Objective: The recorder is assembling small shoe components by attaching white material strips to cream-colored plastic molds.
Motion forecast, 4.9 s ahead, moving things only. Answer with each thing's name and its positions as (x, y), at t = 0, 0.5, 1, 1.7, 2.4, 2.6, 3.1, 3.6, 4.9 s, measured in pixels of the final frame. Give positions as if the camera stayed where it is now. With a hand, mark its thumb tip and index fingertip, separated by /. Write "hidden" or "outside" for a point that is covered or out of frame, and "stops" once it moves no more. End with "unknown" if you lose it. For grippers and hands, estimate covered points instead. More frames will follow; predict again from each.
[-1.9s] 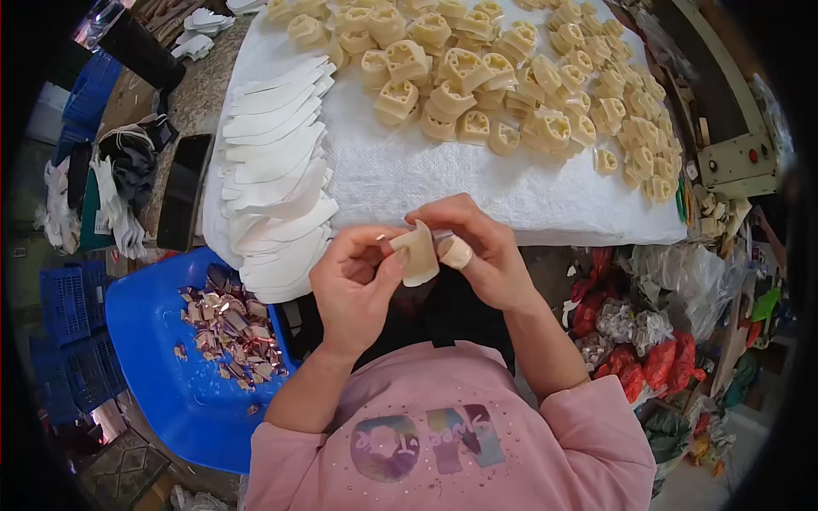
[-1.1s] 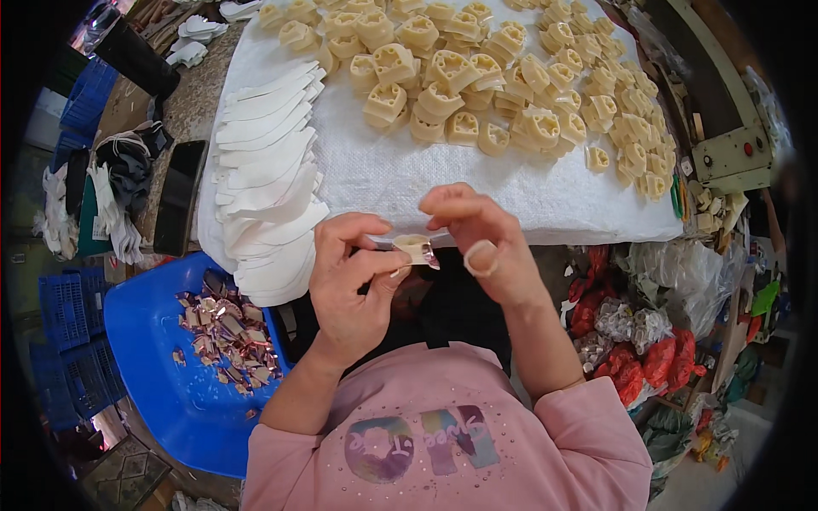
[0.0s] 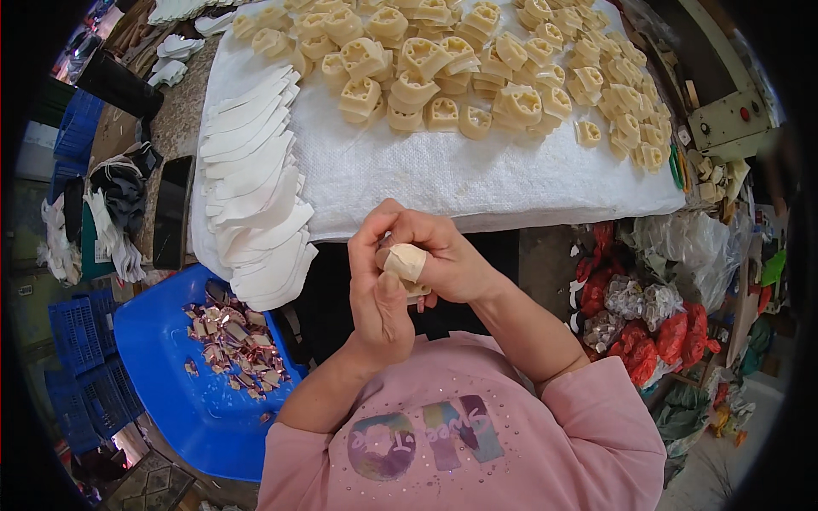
cream heel mold with metallic pink wrap: (406, 275) (394, 263) (376, 242) (396, 260) (390, 255) (383, 257) (367, 259) (214, 335) hidden
curved white strip with metallic pink face: hidden hidden hidden hidden hidden hidden hidden (253, 222) (349, 214)
left hand: (390, 284)/(386, 210) (371, 248)/(362, 207) (360, 251)/(342, 186) (400, 269)/(389, 231) (414, 254)/(370, 237) (411, 249)/(363, 238) (395, 252)/(348, 240) (223, 327)/(201, 330) (337, 219)/(361, 194)
right hand: (389, 256)/(387, 263) (400, 263)/(368, 232) (392, 237)/(396, 203) (403, 239)/(412, 237) (411, 224)/(386, 228) (407, 228)/(379, 226) (378, 248)/(365, 226) (304, 218)/(287, 198) (468, 146)/(469, 122)

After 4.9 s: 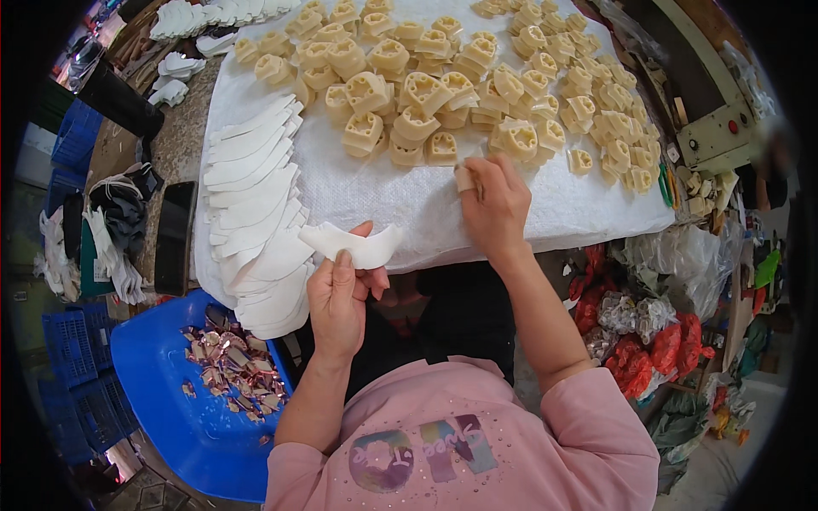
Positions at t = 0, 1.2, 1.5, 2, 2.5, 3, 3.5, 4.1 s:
cream plastic heel mold: hidden (394, 283) (393, 295) (383, 281) (380, 272) (382, 283) (388, 301) (384, 293)
curved white strip with metallic pink face: (351, 245) (348, 268) (351, 273) (365, 272) (376, 265) (377, 272) (384, 283) (378, 279)
left hand: (342, 252)/(364, 226) (340, 279)/(373, 251) (346, 288)/(379, 258) (350, 292)/(372, 264) (360, 285)/(367, 268) (374, 291)/(369, 260) (388, 297)/(379, 282) (385, 296)/(378, 294)
right hand: (466, 178)/(466, 155) (408, 279)/(408, 261) (406, 284)/(403, 280) (397, 281)/(392, 269) (414, 285)/(412, 289) (407, 284)/(401, 278) (411, 302)/(402, 292) (403, 300)/(394, 289)

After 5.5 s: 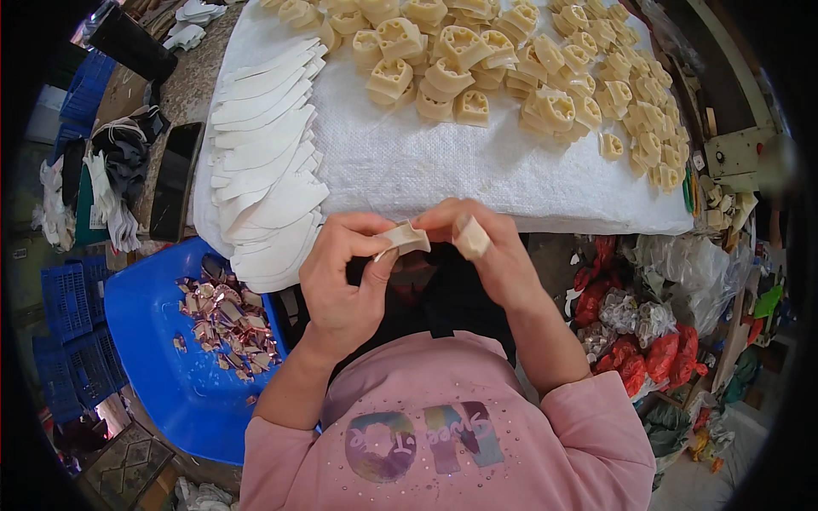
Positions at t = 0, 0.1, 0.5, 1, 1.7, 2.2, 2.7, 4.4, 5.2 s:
cream plastic heel mold: (406, 239) (415, 251) (419, 256) (426, 244) (429, 239) (410, 250) (428, 276) (418, 248) (414, 241)
curved white strip with metallic pink face: (408, 230) (420, 243) (422, 260) (412, 231) (417, 232) (404, 230) (410, 250) (412, 267) (420, 213)
left hand: (395, 250)/(385, 250) (411, 262)/(395, 266) (409, 257)/(402, 262) (418, 241)/(409, 231) (424, 263)/(426, 254) (399, 248)/(405, 203) (410, 277)/(413, 206) (420, 263)/(421, 218) (437, 238)/(400, 220)
right hand: (445, 228)/(424, 224) (440, 230)/(422, 218) (415, 246)/(406, 213) (433, 226)/(431, 217) (435, 247)/(423, 194) (412, 266)/(414, 220) (411, 260)/(405, 265) (430, 225)/(428, 232) (451, 208)/(410, 204)

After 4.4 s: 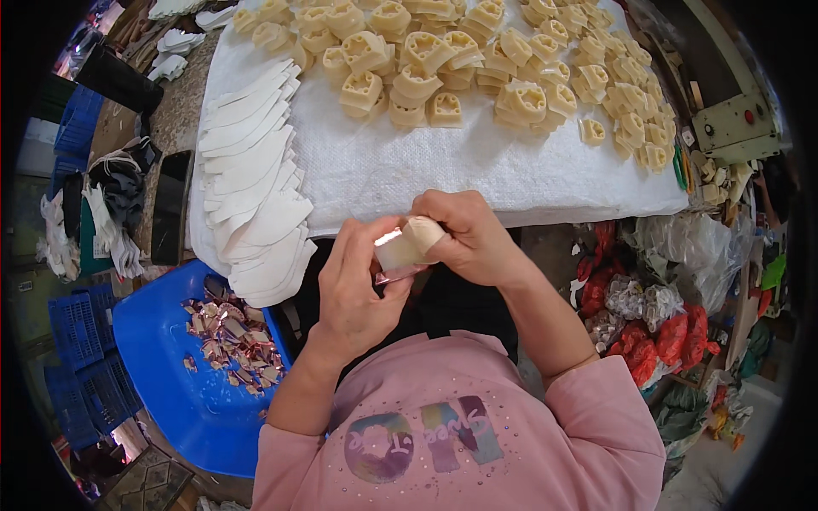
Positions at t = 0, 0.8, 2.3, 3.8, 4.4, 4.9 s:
cream plastic heel mold: (400, 252) (395, 246) (212, 315) hidden hidden hidden
curved white strip with metallic pink face: (396, 271) (399, 218) (215, 319) hidden hidden hidden
curved white strip with metallic pink face: hidden hidden (236, 218) (363, 212) (346, 200) (350, 210)
left hand: (405, 267)/(400, 223) (419, 241)/(379, 227) (215, 293)/(189, 278) (392, 244)/(377, 195) (326, 198)/(360, 184) (333, 207)/(364, 194)
right hand: (410, 229)/(409, 236) (428, 211)/(388, 210) (305, 158)/(295, 142) (371, 213)/(368, 189) (485, 154)/(485, 115) (468, 123)/(454, 99)

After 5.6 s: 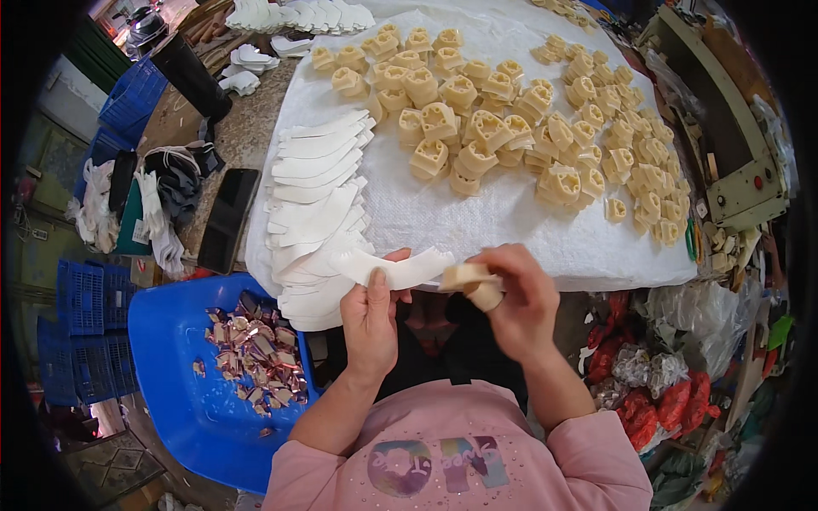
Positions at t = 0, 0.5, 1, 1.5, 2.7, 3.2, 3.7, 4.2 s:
cream plastic heel mold: (465, 277) (440, 308) (435, 291) (431, 287) (431, 298) (434, 307) (450, 305) (440, 308)
curved white strip with metallic pink face: (394, 271) (399, 286) (405, 289) (422, 286) (421, 290) (452, 286) stops
left hand: (375, 268)/(399, 250) (404, 297)/(434, 275) (401, 301)/(422, 271) (408, 295)/(415, 284) (426, 306)/(426, 302) (428, 315)/(427, 315) (443, 321)/(445, 311) (429, 316)/(430, 314)
right hand: (474, 286)/(479, 257) (450, 302)/(456, 293) (447, 295)/(448, 280) (455, 310)/(446, 303) (442, 314)/(437, 292) (480, 290)/(461, 284) (472, 310)/(453, 295) (482, 287)/(459, 284)

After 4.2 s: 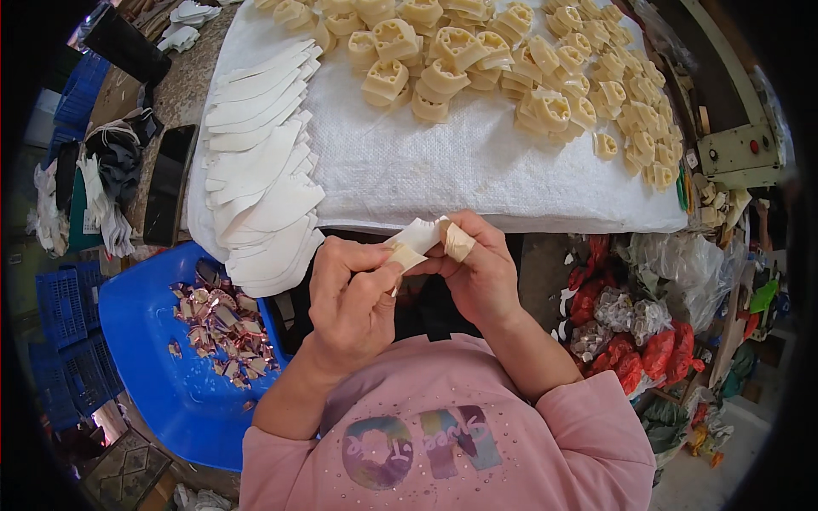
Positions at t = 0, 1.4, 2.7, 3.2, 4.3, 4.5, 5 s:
cream plastic heel mold: (403, 259) (404, 242) (407, 259) (426, 280) (394, 240) (394, 242) (417, 257)
curved white strip with metallic pink face: (415, 236) (414, 228) (392, 241) (407, 261) (375, 236) (386, 228) (406, 274)
left hand: (391, 268)/(392, 267) (395, 239)/(383, 237) (395, 246)/(411, 198) (398, 271)/(397, 198) (361, 244)/(365, 182) (418, 290)/(365, 182) (401, 270)/(405, 222)
right hand: (454, 230)/(426, 227) (433, 226)/(412, 197) (409, 274)/(410, 217) (406, 254)/(401, 257) (412, 229)/(418, 195) (396, 241)/(412, 227) (434, 220)/(429, 230)

